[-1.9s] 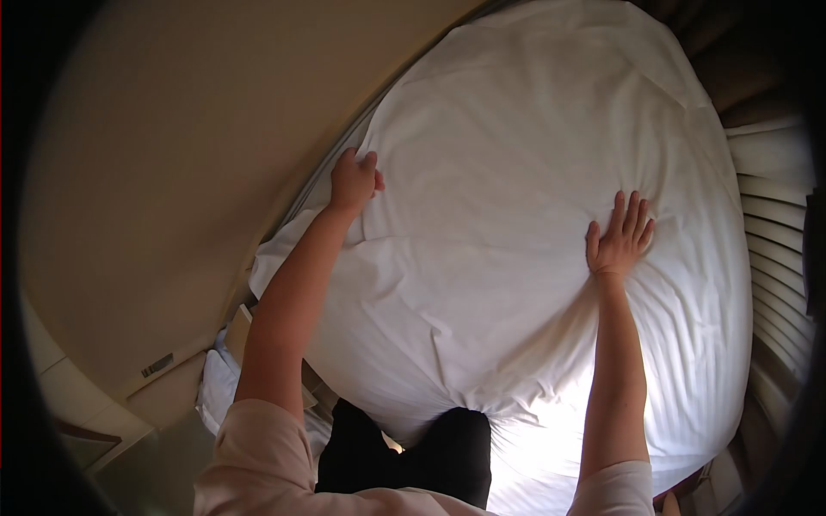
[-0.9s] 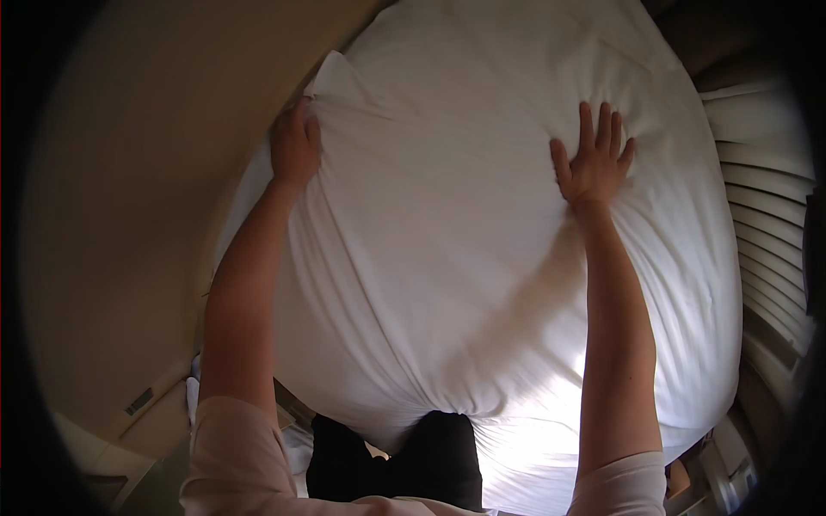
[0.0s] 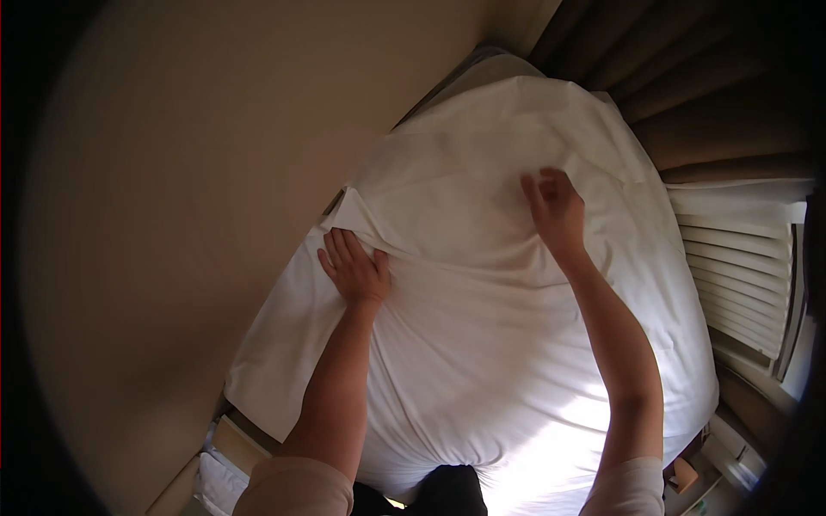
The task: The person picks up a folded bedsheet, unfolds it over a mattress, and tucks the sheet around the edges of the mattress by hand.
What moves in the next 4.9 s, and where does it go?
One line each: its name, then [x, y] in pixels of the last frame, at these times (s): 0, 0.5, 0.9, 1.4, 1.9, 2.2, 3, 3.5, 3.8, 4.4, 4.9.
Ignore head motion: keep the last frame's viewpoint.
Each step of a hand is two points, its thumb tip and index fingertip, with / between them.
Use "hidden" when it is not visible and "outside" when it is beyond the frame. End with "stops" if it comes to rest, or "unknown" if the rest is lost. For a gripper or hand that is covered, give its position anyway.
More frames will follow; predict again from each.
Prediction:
white striped bedsheet: [503, 297] [483, 268] [497, 274] [511, 284] [507, 289] [511, 272] [515, 274] [515, 273] [503, 273] [505, 273] [515, 282]
right hand: [523, 180]/[542, 179] [507, 12]/[507, 26] [481, 68]/[498, 43] [593, 129]/[603, 120] [583, 95]/[586, 102] [565, 113]/[578, 104] [548, 56]/[556, 59] [503, 57]/[509, 42] [471, 43]/[476, 31] [456, 51]/[467, 32] [548, 71]/[554, 79]

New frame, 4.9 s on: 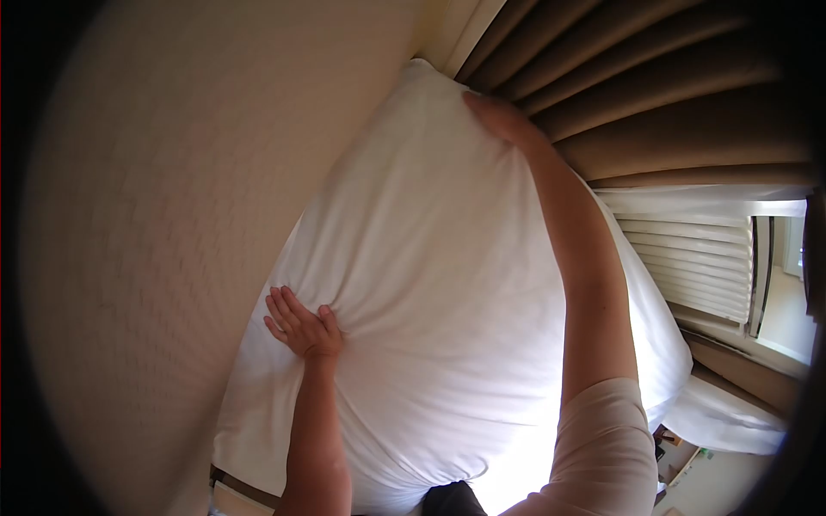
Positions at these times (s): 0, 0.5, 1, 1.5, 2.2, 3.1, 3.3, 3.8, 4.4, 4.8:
white striped bedsheet: [458, 316] [452, 312] [446, 311] [447, 309] [478, 305] [455, 312] [448, 313] [447, 338] [478, 352] [470, 342]
right hand: [467, 96]/[475, 99] [477, 99]/[471, 106] [480, 98]/[478, 102] [484, 92]/[484, 94] [527, 133]/[526, 126] [587, 188]/[588, 189] [591, 213]/[598, 197] [490, 395]/[511, 373] [488, 390]/[510, 369] unknown

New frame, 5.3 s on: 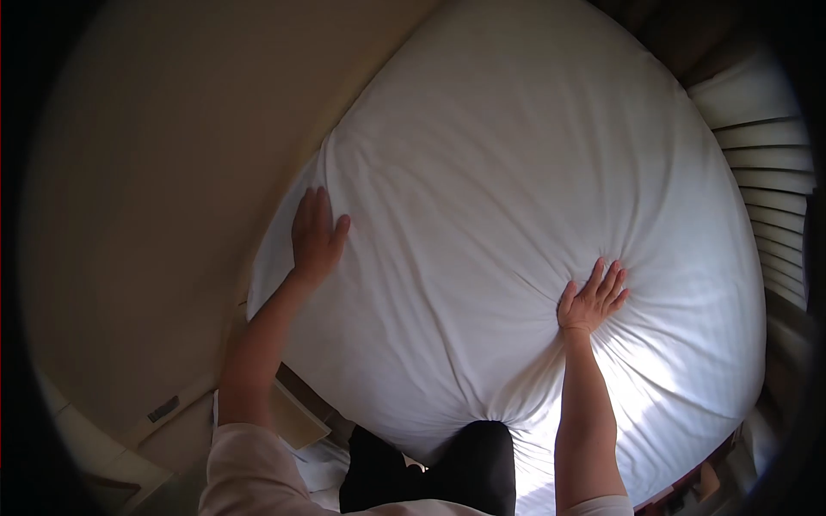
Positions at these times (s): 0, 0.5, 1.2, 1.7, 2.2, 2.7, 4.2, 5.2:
white striped bedsheet: [536, 226] [476, 260] [463, 326] [462, 353] [504, 357] [496, 372] [525, 382] [628, 380]
left hand: [346, 214]/[321, 186] [320, 230]/[294, 211] [273, 291]/[263, 274] [256, 315]/[253, 304] [261, 305]/[258, 299] [253, 293]/[251, 291] [262, 307]/[258, 293] [394, 449]/[400, 434]
right hand: [574, 281]/[604, 259] [572, 282]/[597, 262] [459, 373]/[489, 372] [445, 394]/[471, 389] [410, 461]/[422, 458] [413, 451]/[417, 456] [412, 463]/[415, 464] [472, 511]/[481, 511]

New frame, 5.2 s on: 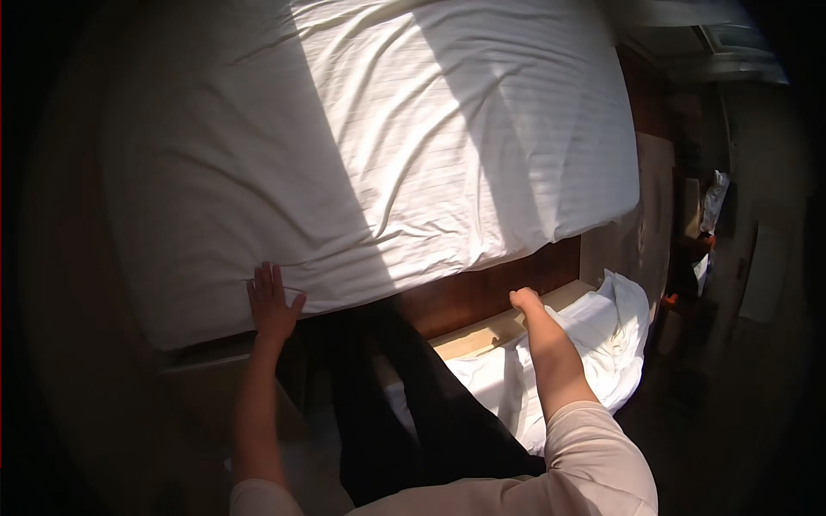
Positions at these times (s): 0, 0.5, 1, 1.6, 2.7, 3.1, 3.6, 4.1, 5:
white striped bedsheet: [381, 148] [381, 148] [381, 148] [381, 148] [381, 148] [381, 148] [381, 148] [561, 7] [532, 26]
left hand: [298, 295]/[273, 267] [339, 344]/[327, 347] [391, 330]/[381, 322] [615, 279]/[608, 271] [690, 223]/[687, 223] [698, 129]/[694, 127] [686, 122]/[682, 124] [674, 69]/[671, 72] [658, 65]/[656, 69]
right hand: [511, 296]/[523, 288] [520, 381]/[520, 377] [557, 401]/[556, 394] [675, 329]/[673, 326] [716, 214]/[714, 213] [711, 145]/[708, 143] [668, 24]/[662, 21] outside outside

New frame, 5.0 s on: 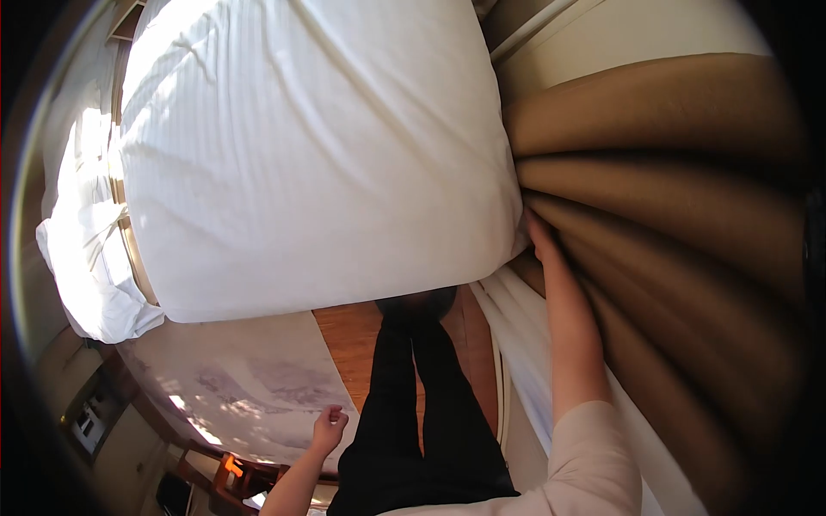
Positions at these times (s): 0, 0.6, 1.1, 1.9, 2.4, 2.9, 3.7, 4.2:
white striped bedsheet: [310, 116] [290, 82] [266, 127] [307, 68] [311, 61] [313, 57] [300, 53] [300, 60]
left hand: [346, 416]/[340, 409] [348, 398]/[340, 391] [252, 305]/[266, 302] [336, 89]/[311, 78] [337, 101]/[314, 84] [339, 101]/[314, 87] stops
right hand: [529, 209]/[532, 208] [521, 219]/[528, 215] [503, 186]/[502, 191] [484, 19]/[472, 32] [461, 11]/[458, 20] [487, 16]/[494, 22] outside outside

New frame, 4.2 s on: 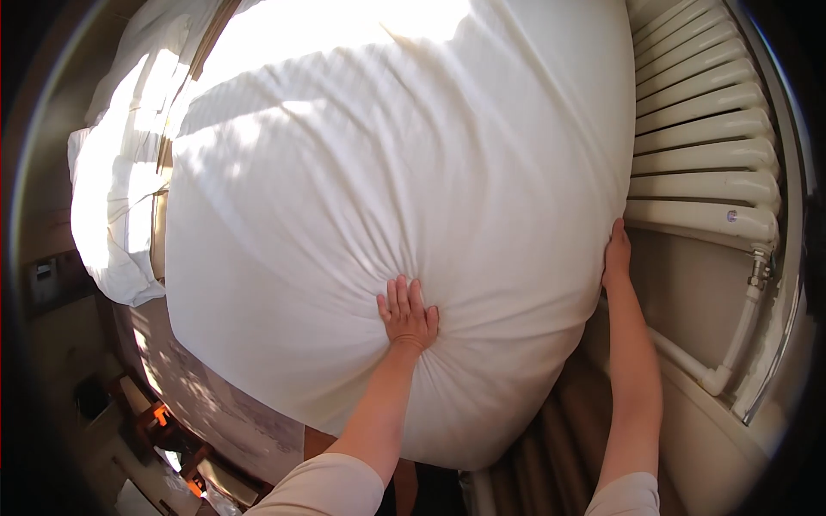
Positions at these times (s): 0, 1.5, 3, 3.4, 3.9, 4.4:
white striped bedsheet: [407, 187] [234, 288] [255, 294] [336, 280] [362, 276] [355, 251]
left hand: [431, 309]/[412, 281] [165, 333]/[175, 333] [230, 359]/[220, 340] [262, 389]/[249, 367] [286, 415]/[273, 394] [260, 417]/[251, 397]
right hand: [622, 221]/[609, 225] [399, 446]/[393, 442] [294, 412]/[290, 399] [476, 443]/[496, 442] [493, 451]/[498, 449] [499, 453]/[507, 449]

